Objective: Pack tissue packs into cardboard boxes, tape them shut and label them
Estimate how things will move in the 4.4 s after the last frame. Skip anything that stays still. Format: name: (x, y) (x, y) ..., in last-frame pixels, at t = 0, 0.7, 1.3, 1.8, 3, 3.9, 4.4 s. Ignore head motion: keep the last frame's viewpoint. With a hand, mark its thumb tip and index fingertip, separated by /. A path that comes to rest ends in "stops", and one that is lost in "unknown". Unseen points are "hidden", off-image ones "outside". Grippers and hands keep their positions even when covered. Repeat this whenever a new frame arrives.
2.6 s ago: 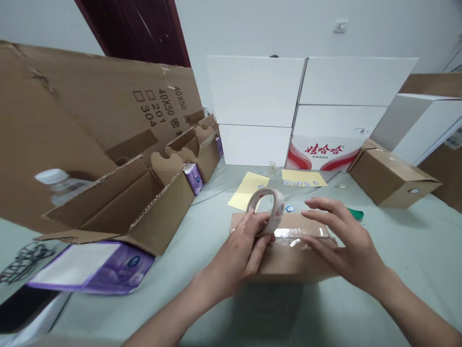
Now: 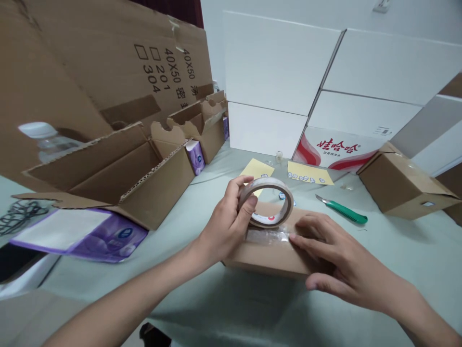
brown cardboard box: (278, 246) (283, 246) (283, 246) (283, 246) (260, 235) (259, 237) (251, 263)
clear tape roll: (266, 202) (267, 202) (264, 203) (211, 206) hidden hidden (216, 203)
green utility knife: (344, 210) (346, 202) (308, 212) (309, 205) (329, 214) stops
left hand: (256, 194)/(254, 180) (253, 192)/(257, 186) (251, 191)/(256, 188) (210, 188)/(208, 190) (219, 259)/(212, 196) (202, 248)/(208, 192) (190, 270)/(206, 204)
right hand: (303, 285)/(288, 242) (342, 202)/(336, 196) (326, 211)/(305, 205) (318, 212)/(312, 205) (308, 273)/(306, 248) (308, 246)/(309, 258) (282, 206)/(284, 201)

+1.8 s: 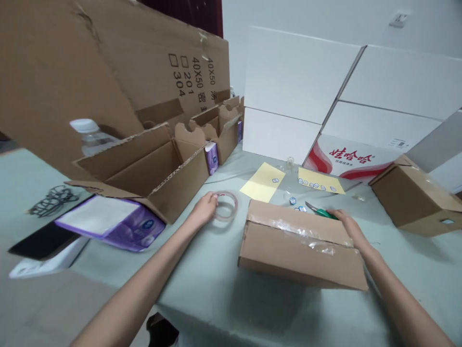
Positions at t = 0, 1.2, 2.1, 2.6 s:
brown cardboard box: (300, 246) (278, 237) (280, 237) (270, 262)
clear tape roll: (224, 205) hidden hidden (233, 202)
green utility knife: (321, 212) (344, 223) stops
left hand: (225, 188)/(223, 190) (236, 256)/(230, 196) (220, 244)/(225, 192) (209, 264)/(222, 203)
right hand: (329, 221)/(323, 213) (320, 280)/(318, 255) (322, 253)/(323, 264) (293, 211)/(295, 207)

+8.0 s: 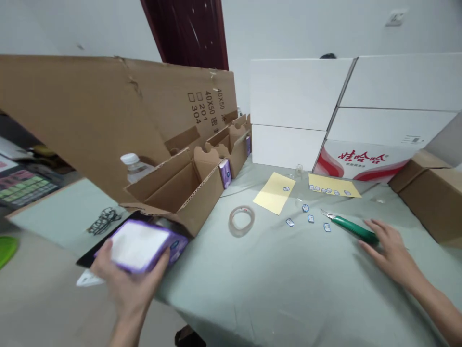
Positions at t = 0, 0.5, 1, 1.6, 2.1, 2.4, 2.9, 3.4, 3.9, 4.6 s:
brown cardboard box: (180, 191) (180, 191) (180, 191) (161, 207) (314, 269) (318, 275) (329, 281) (322, 263) (314, 264) (315, 242)
purple tissue pack: hidden (279, 244) (326, 209) (380, 197) (384, 239) (342, 265) (342, 265) (342, 265) hidden hidden
clear tape roll: (241, 220) (241, 220) (241, 220) (241, 220) (241, 220) (241, 220) (241, 220) (241, 220) (241, 220) (253, 204)
right hand: (363, 240)/(363, 221) (330, 218)/(329, 196) (330, 212)/(318, 206) (394, 200)/(372, 193) (386, 280)/(406, 209) (375, 275)/(347, 239) (407, 234)/(374, 213) (375, 253)/(355, 223) (366, 308)/(353, 265) (352, 267)/(348, 247)

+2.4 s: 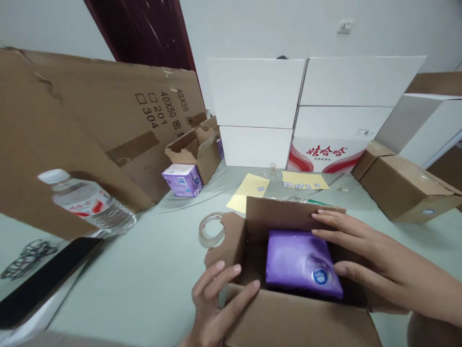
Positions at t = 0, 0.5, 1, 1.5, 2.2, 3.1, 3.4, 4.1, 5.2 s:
brown cardboard box: (289, 275) (297, 279) (292, 262) (286, 263) (286, 241) (290, 242) (293, 238) (277, 239) (273, 239)
clear tape roll: (213, 229) (213, 229) (213, 229) (213, 229) (219, 212) (273, 203) (288, 195) (267, 202) (273, 205)
left hand: (245, 307)/(256, 284) (244, 307)/(242, 299) (246, 254)/(230, 226) (225, 253)/(233, 222) (219, 223)/(223, 217) (276, 222)/(286, 215) (264, 224)/(266, 228) (254, 191)/(256, 196) (269, 193)/(268, 197)
right hand: (331, 268)/(306, 236) (357, 222)/(332, 206) (333, 244)/(317, 217) (328, 301)/(317, 259) (318, 260)/(313, 241) (299, 210)/(297, 216) (311, 191)/(313, 200) (298, 218)/(293, 225) (297, 232)/(288, 235)

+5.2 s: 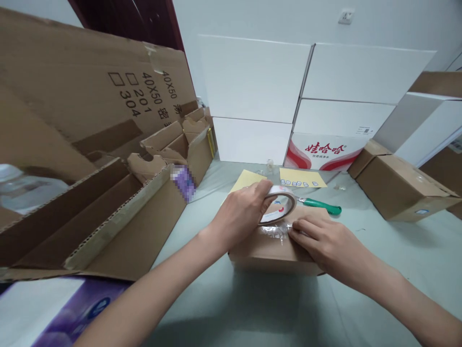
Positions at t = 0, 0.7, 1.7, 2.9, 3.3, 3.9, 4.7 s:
brown cardboard box: (274, 246) (293, 244) (293, 244) (293, 244) (293, 244) (286, 240) (285, 240)
clear tape roll: (274, 207) (277, 205) (274, 206) (214, 207) (200, 235) stops
green utility knife: (319, 204) (319, 204) (318, 216) (316, 190) (317, 214) (326, 218) (326, 218)
left hand: (271, 196)/(270, 200) (268, 207)/(265, 206) (259, 206)/(262, 205) (211, 199)/(205, 204) (203, 223)/(193, 229) (247, 265)/(237, 223) (244, 259)/(239, 226)
right hand: (301, 238)/(290, 240) (322, 222)/(314, 225) (333, 216)/(317, 209) (321, 196)/(315, 189) (314, 217)/(312, 209) (321, 255)/(316, 244) (322, 256)/(319, 259)

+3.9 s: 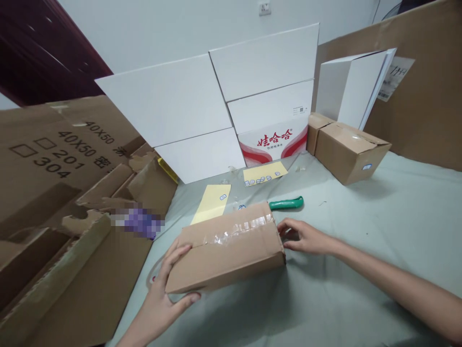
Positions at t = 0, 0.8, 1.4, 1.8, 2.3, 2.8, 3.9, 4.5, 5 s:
brown cardboard box: (227, 249) (229, 248) (223, 247) (211, 249) (217, 234) (236, 240) hidden (152, 304) (185, 303)
small blue and white label sticker: (223, 197) (223, 197) (223, 197) (223, 197) (222, 198) (223, 199) (202, 311) (209, 308) (220, 318)
left hand: (198, 287)/(188, 247) (200, 281)/(192, 249) (198, 287)/(191, 252) (191, 287)/(195, 256) (194, 275)/(197, 241) (202, 280)/(204, 248) unknown
right hand: (284, 245)/(278, 235) (285, 245)/(283, 249) (259, 209)/(261, 210) (251, 204)/(247, 209) (222, 199)/(223, 194) (218, 193)/(220, 192) (207, 291)/(216, 306) (209, 311)/(215, 281) (211, 303)/(234, 229)

